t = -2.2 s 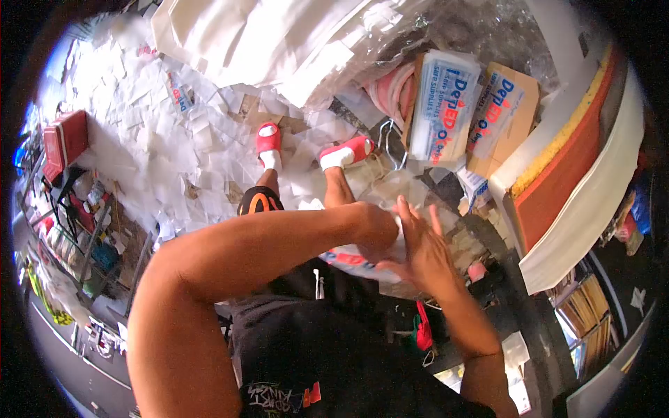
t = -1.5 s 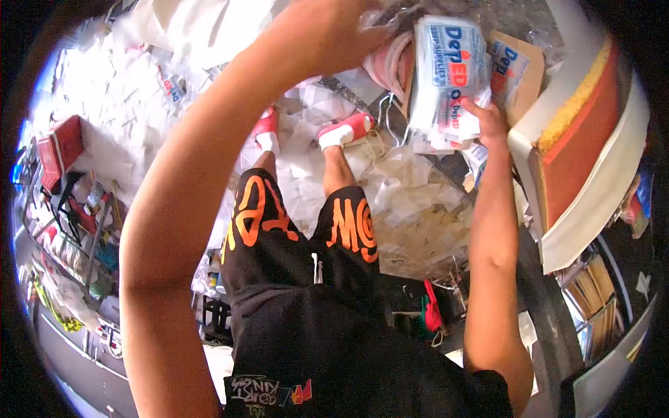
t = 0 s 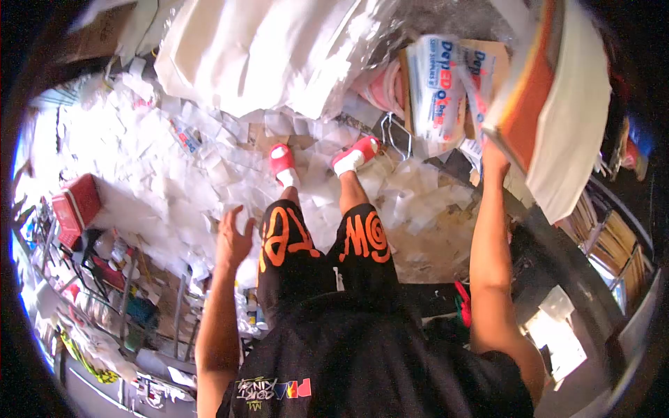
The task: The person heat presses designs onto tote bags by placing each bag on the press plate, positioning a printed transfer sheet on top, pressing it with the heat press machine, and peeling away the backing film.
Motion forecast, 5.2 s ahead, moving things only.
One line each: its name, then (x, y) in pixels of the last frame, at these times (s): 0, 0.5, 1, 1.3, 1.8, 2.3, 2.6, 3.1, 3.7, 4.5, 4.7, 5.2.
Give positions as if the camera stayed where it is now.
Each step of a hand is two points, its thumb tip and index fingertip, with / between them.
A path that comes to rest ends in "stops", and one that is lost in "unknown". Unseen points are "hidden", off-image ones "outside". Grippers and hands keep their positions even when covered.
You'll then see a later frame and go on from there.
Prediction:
printed DepED transfer sheet: (476, 92) (536, 293) (606, 112) (612, 120) (613, 119) (619, 125) (620, 126) (622, 129) (624, 133) hidden hidden hidden
left hand: (254, 220)/(243, 205) (482, 263)/(480, 230) (599, 61)/(597, 37) (607, 81)/(614, 59) (590, 103)/(602, 80) (608, 106)/(623, 87) unknown
right hand: (490, 127)/(491, 127) (548, 262)/(550, 250) (621, 149)/(630, 147) (601, 161)/(612, 153) (602, 161)/(613, 153) (602, 162)/(613, 155) (603, 162)/(614, 157) (605, 164)/(615, 159) (605, 166)/(619, 163) unknown

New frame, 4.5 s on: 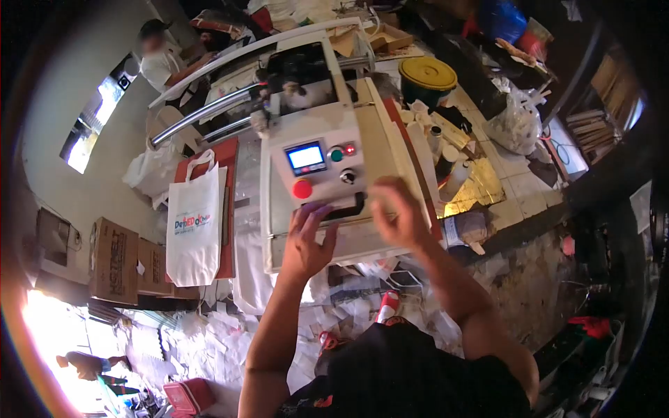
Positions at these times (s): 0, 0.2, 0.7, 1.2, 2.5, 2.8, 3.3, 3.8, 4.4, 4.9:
heat press head with control panel: (326, 162) (340, 161) (332, 160) (264, 181) stops
white tote bag: hidden hidden hidden hidden hidden (284, 266) (287, 265) (255, 318) (82, 208) (207, 225)
left hand: (329, 226)/(326, 210) (270, 280)/(267, 269) (255, 370)/(252, 370) (244, 370)/(248, 371) (196, 337)/(198, 337) (205, 344)/(207, 344) (230, 350)/(229, 346) (203, 304)/(206, 291) (52, 250)/(49, 239) (168, 238)/(169, 231)
right hand: (374, 201)/(377, 183) (330, 223)/(342, 208) (342, 208)/(351, 198) (212, 225)/(212, 217) (342, 333)/(348, 335) (290, 279)/(301, 278) (290, 275)/(296, 273) (260, 310)/(271, 288) (76, 222)/(70, 205) (211, 231)/(214, 224)

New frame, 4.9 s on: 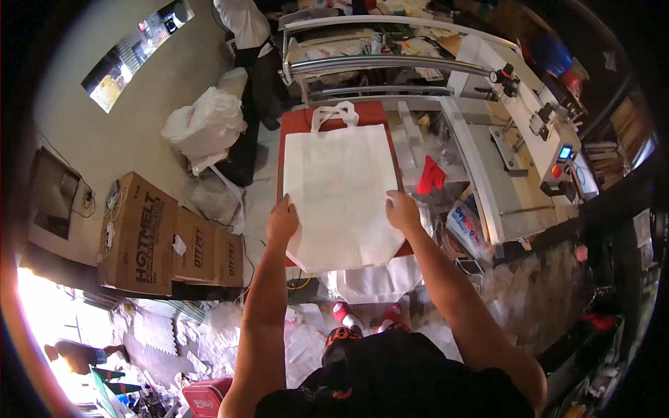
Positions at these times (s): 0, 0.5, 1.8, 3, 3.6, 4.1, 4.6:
printed DepED transfer sheet: hidden hidden hidden (466, 227) (422, 289) (419, 283) (413, 282)
left hand: (292, 204)/(288, 195) (291, 207)/(284, 195) (256, 264)/(253, 260) (368, 334)/(361, 334) (403, 288)/(395, 280) (403, 285)/(398, 279) (396, 286)/(395, 286)
right hand: (388, 198)/(389, 190) (387, 205)/(390, 194) (435, 234)/(440, 237) (464, 232)/(476, 222) (436, 289)/(435, 289) (432, 286)/(431, 288) (482, 235)/(484, 229)

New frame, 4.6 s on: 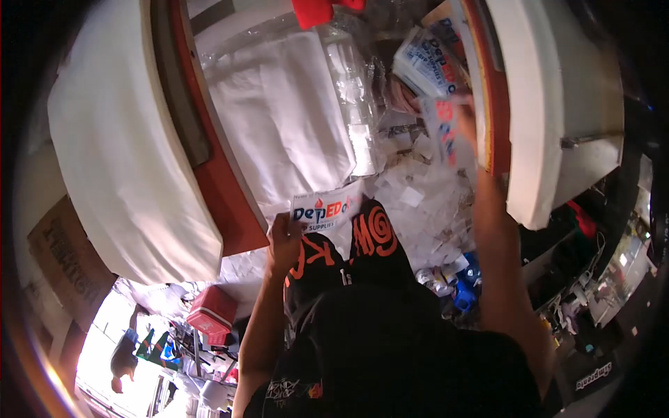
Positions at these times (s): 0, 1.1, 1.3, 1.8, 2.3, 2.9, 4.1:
printed DepED transfer sheet: (324, 209) (48, 211) (39, 232) (40, 228) (41, 230) hidden hidden
left hand: (295, 220)/(296, 216) (59, 197)/(61, 188) (59, 188)/(62, 178) (79, 222)/(64, 206) (78, 222)/(65, 205) (133, 282)/(131, 280) (265, 300)/(265, 294)
right hand: (468, 102)/(472, 93) (264, 153)/(241, 126) (95, 192)/(72, 167) (104, 180)/(87, 147) (104, 179)/(90, 144) unknown

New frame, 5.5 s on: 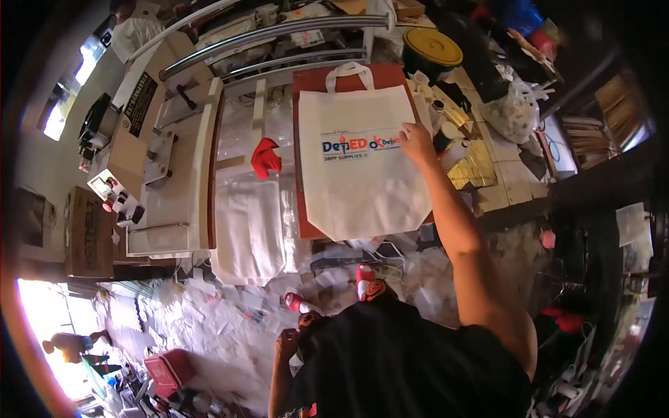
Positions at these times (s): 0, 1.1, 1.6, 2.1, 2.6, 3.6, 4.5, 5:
white tote bag: hidden hidden (251, 252) (264, 258) (276, 273) (370, 78) (363, 157) (362, 157)
left hand: (297, 331)/(295, 329) (289, 350)/(288, 350) (269, 371)/(274, 372) (269, 379)/(272, 380) (248, 309)/(259, 307) (296, 113)/(290, 113) (309, 190)/(300, 188) (311, 192)/(302, 191)
right hand: (401, 128)/(403, 123) (373, 165)/(375, 164) (275, 259)/(286, 256) (281, 236)/(289, 232) (275, 269)/(283, 247) (444, 103)/(441, 94) (427, 175)/(433, 173) (426, 178)/(430, 172)

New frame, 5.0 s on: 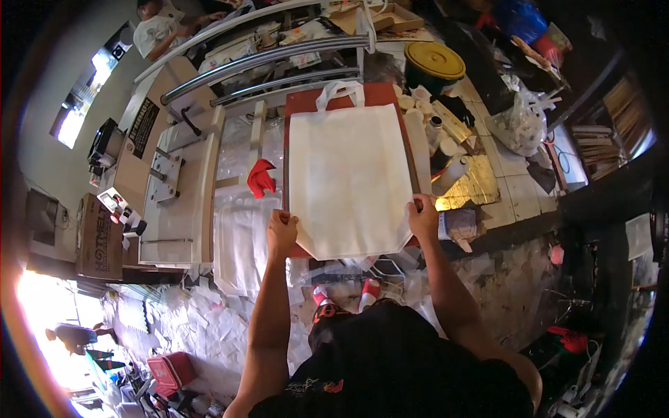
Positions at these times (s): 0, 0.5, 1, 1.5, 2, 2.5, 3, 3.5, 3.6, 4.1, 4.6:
printed DepED transfer sheet: hidden hidden hidden (365, 251) (363, 247) (356, 244) (328, 301) (347, 168) (349, 166) stops
left hand: (295, 215)/(287, 213) (263, 271)/(267, 277) (268, 390)/(267, 393) (269, 365)/(268, 366) (275, 382)/(276, 384) (284, 358)/(284, 357) (300, 306)/(298, 288) (306, 161)/(302, 158) (309, 157)/(304, 156) (312, 187)/(308, 172) (312, 188)/(309, 171)
right hand: (409, 201)/(414, 194) (438, 239)/(439, 237) (359, 241)/(364, 234) (374, 239)/(380, 235) (361, 240)/(371, 231) (358, 238)/(365, 232) (375, 296)/(366, 285) (384, 179)/(393, 157) (385, 173)/(391, 153) (386, 174)/(391, 158) (386, 177)/(388, 160)

